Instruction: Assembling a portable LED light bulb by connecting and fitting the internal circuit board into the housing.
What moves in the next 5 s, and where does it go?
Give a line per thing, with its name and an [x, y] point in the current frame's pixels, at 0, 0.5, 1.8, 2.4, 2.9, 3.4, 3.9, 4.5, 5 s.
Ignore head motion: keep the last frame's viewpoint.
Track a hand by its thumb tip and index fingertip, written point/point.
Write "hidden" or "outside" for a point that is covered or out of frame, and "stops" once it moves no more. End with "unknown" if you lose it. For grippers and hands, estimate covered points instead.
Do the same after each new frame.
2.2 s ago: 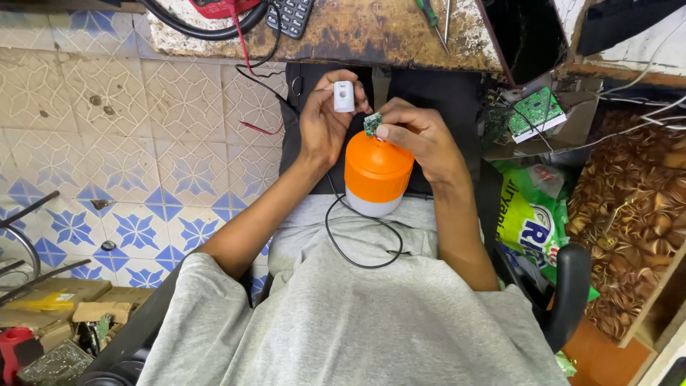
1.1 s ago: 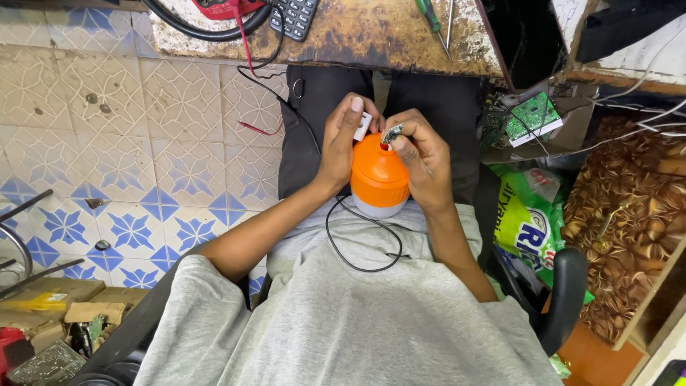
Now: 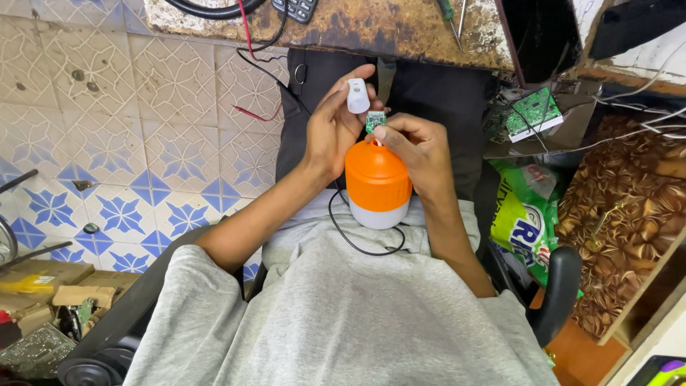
white plastic cap: [358, 95] [366, 94] [373, 99] stops
left hand: [346, 85]/[370, 69] [355, 88]/[378, 68] [367, 88]/[386, 85] stops
right hand: [377, 129]/[372, 136] [371, 120]/[366, 134] [381, 121]/[368, 123] [379, 122]/[370, 130] [381, 119]/[372, 126] [383, 116]/[375, 119] [382, 115]/[379, 118] [383, 115]/[385, 127] [383, 115]/[381, 126]

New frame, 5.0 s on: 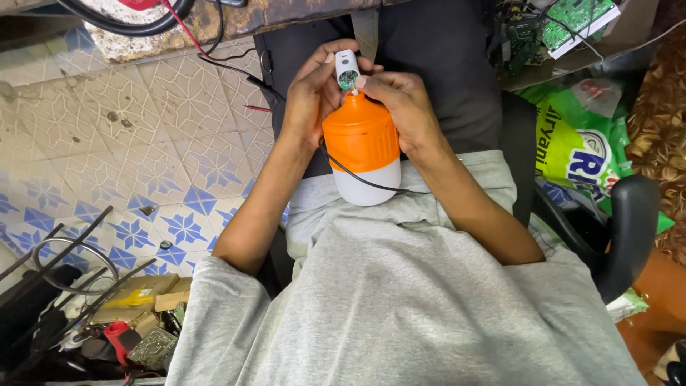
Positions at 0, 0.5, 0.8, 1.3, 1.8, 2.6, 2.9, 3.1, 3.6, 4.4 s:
left hand: [335, 60]/[354, 48] [336, 59]/[356, 48] [337, 55]/[356, 50] [338, 56]/[359, 52] [338, 53]/[357, 54] [335, 54]/[355, 50] [336, 51]/[346, 58] [338, 54]/[343, 54] [339, 52]/[349, 59] [338, 52]/[350, 65]
right hand: [357, 80]/[359, 93] [358, 81]/[359, 94] [360, 79]/[364, 97] [367, 80]/[372, 87] [367, 87]/[365, 92] [363, 89]/[358, 90] [364, 89]/[361, 92] [365, 90]/[360, 93] [361, 93]/[356, 94] [368, 91]/[357, 94]

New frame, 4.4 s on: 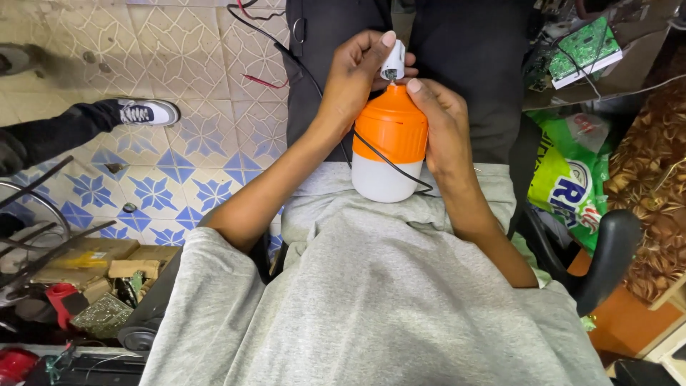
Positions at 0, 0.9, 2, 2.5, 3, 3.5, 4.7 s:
small green circuit board: [390, 74] [403, 79] [400, 81] [398, 80] [405, 80] [403, 84] [397, 79]
left hand: [391, 36]/[397, 52] [400, 42]/[387, 66] [385, 48]/[396, 62] [385, 49]/[396, 59] [381, 51]/[394, 57] [389, 50]/[401, 58] [387, 52]/[379, 72]
right hand: [412, 83]/[397, 84] [396, 121]/[398, 79] [391, 121]/[399, 81] [391, 122]/[398, 80] [397, 125]/[402, 81] [397, 123]/[401, 82] [393, 122]/[410, 91]

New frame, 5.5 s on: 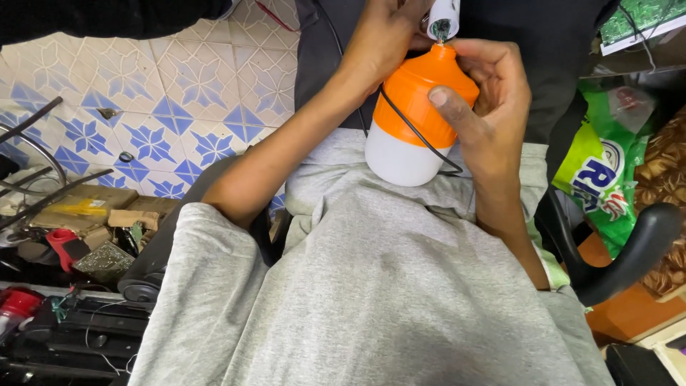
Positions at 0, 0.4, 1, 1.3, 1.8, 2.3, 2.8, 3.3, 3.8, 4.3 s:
orange and white LED bulb: [420, 117] [421, 116] [436, 112] [441, 113] [442, 114] [443, 111] [440, 116] [440, 118] [436, 123] [433, 127]
white plastic cap: [444, 17] [445, 17] [435, 34] [432, 33] [441, 32] [469, 14] [471, 16] [470, 19] [468, 24] [459, 28]
small green circuit board: [441, 29] [443, 30] [436, 35] [433, 34] [441, 33] [467, 29] [472, 35] [472, 39] [465, 48] [457, 55]
left hand: outside/[429, 17] outside/[428, 15] [413, 17]/[394, 22] [418, 21]/[402, 23] [423, 12]/[416, 29] [455, 32]/[475, 12] [456, 40]/outside [450, 42]/[483, 3] [441, 53]/[482, 9] [435, 57]/[480, 1]
right hand: [437, 90]/[457, 48] [442, 85]/[462, 45] [448, 82]/[472, 45] [449, 85]/[478, 49] [454, 82]/[478, 53] [465, 84]/[489, 52] [454, 95]/[486, 60] [449, 102]/[482, 63] [434, 111]/[473, 70] [421, 117]/[467, 73]

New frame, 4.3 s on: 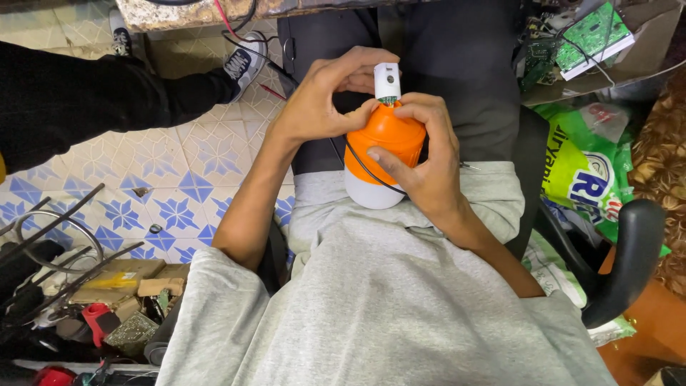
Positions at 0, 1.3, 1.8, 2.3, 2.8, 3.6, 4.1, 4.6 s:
orange and white LED bulb: [383, 154] [389, 160] [394, 165] [395, 167] [387, 171] [386, 169] [398, 154] [404, 158]
white plastic cap: [387, 81] [402, 99] [411, 114] [411, 117] [405, 123] [401, 115] [387, 105] [395, 101]
small green circuit board: [388, 100] [404, 122] hidden hidden hidden hidden hidden hidden
left hand: [376, 103]/[395, 62] [396, 120]/[413, 72] [403, 135]/[422, 90] [402, 136]/[423, 91] [392, 146]/[418, 99] [392, 139]/[409, 93] [393, 118]/[388, 77] [398, 115]/[401, 75]
right hand: [369, 148]/[397, 111] [414, 115]/[420, 109] [417, 136]/[423, 130] [418, 139]/[425, 135] [407, 142]/[417, 146] [410, 133]/[417, 130] [394, 139]/[392, 113] [405, 119]/[397, 122]

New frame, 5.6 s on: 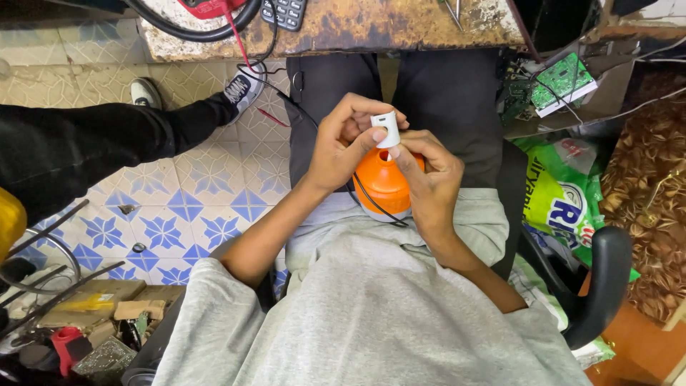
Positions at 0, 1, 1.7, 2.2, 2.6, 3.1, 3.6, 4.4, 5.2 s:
orange and white LED bulb: [386, 182] [370, 171] [374, 175] [371, 177] [373, 176] [362, 170] [364, 165] [369, 168] [380, 160]
white plastic cap: [386, 129] [344, 96] [332, 101] [342, 124] [344, 120] [327, 97] [325, 92] [321, 88] [337, 85]
small green circuit board: hidden [354, 119] [356, 137] [361, 150] [359, 132] [338, 122] [335, 112] [333, 122] [347, 98]
left hand: [386, 130]/[392, 104] [330, 80]/[340, 86] [317, 82]/[338, 82] [318, 107]/[348, 100] [324, 105]/[345, 99] [308, 80]/[334, 75] [311, 71]/[333, 74] [307, 67]/[323, 67] [323, 74]/[338, 64]
right hand: [390, 146]/[387, 146] [356, 142]/[363, 135] [364, 145]/[370, 147] [364, 152]/[366, 151] [361, 137]/[366, 141] [340, 130]/[353, 139] [343, 118]/[341, 119] [340, 128]/[343, 135] [353, 104]/[354, 110]

